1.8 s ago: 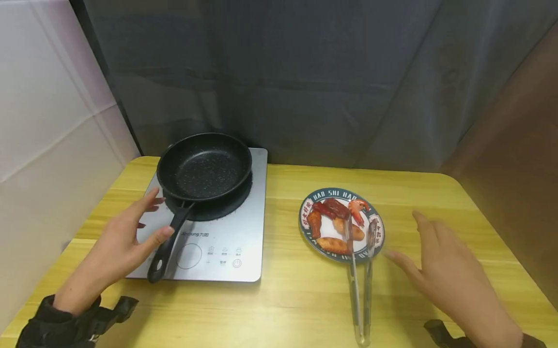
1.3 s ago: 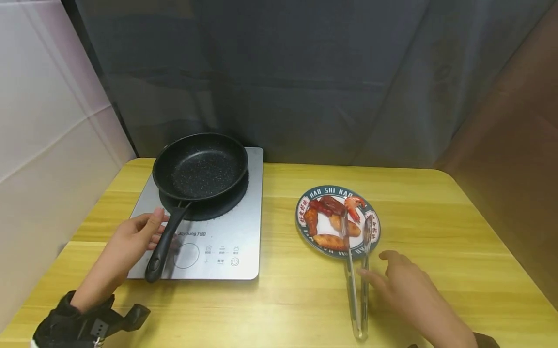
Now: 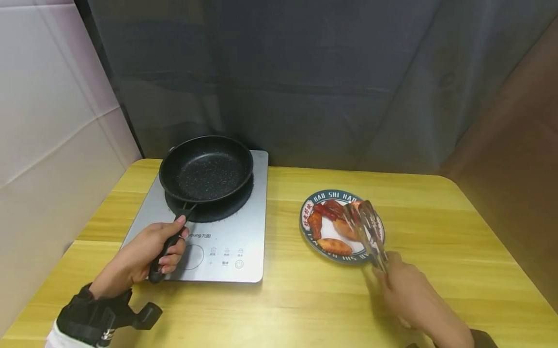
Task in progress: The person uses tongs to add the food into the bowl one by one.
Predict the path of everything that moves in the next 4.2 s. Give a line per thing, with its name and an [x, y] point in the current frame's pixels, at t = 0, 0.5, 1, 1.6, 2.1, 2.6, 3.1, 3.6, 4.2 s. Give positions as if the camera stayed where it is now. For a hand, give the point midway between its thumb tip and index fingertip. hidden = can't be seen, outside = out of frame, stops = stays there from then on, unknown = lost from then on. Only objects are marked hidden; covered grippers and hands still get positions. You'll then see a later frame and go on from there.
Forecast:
metal tongs: [377, 251] [402, 200] [394, 233] [390, 236] [390, 235] [388, 230] [371, 217] [344, 199] [300, 177]
orange grilled chicken wing: [347, 230] [347, 230] [347, 230] [347, 230] [349, 225] [346, 221] [331, 206] [303, 192] [264, 174]
right hand: [386, 264] [418, 214] [411, 239] [407, 246] [410, 248] [407, 242] [391, 228] [368, 213] [325, 187]

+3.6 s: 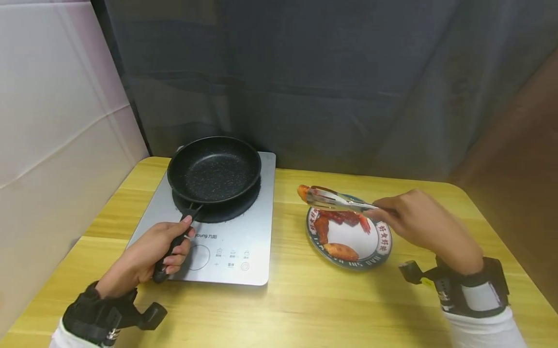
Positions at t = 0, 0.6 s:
metal tongs: [353, 204] [309, 180]
orange grilled chicken wing: [311, 195] [273, 176]
right hand: [377, 219] [334, 191]

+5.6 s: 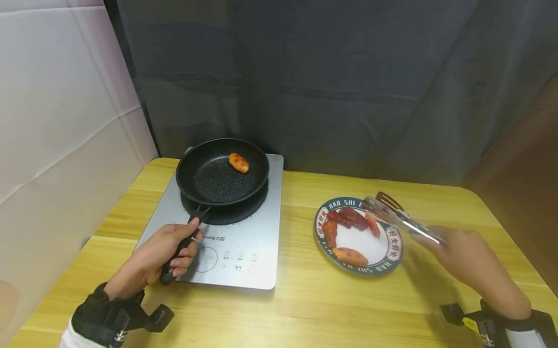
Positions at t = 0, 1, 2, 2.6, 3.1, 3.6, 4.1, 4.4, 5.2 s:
metal tongs: [410, 225] [412, 240] [413, 239] [414, 239] [418, 239] [423, 238] [407, 226] [383, 207] [310, 182]
red-orange shrimp: [372, 223] [372, 223] [373, 217] [373, 216] [372, 215] [372, 210] [350, 201] [328, 187] [261, 172]
right hand: [423, 237] [428, 255] [433, 256] [438, 257] [438, 254] [443, 252] [426, 238] [405, 221] [337, 194]

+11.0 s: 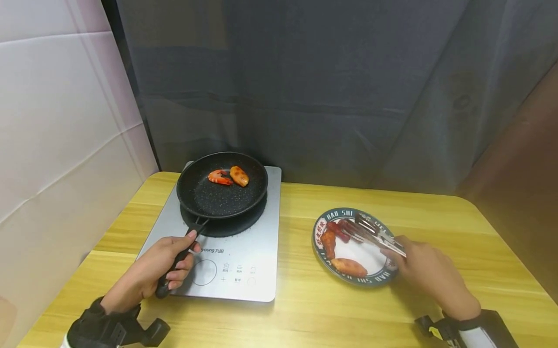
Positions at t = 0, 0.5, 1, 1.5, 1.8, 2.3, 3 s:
metal tongs: [382, 241] [383, 241] [385, 242] [381, 236] [372, 227] [329, 204] [265, 193]
dark red meat slice: [350, 230] [350, 230] [352, 230] [348, 223] [337, 215] [294, 196] [231, 190]
right hand: [395, 248] [396, 250] [400, 255] [397, 250] [389, 243] [347, 217] [286, 201]

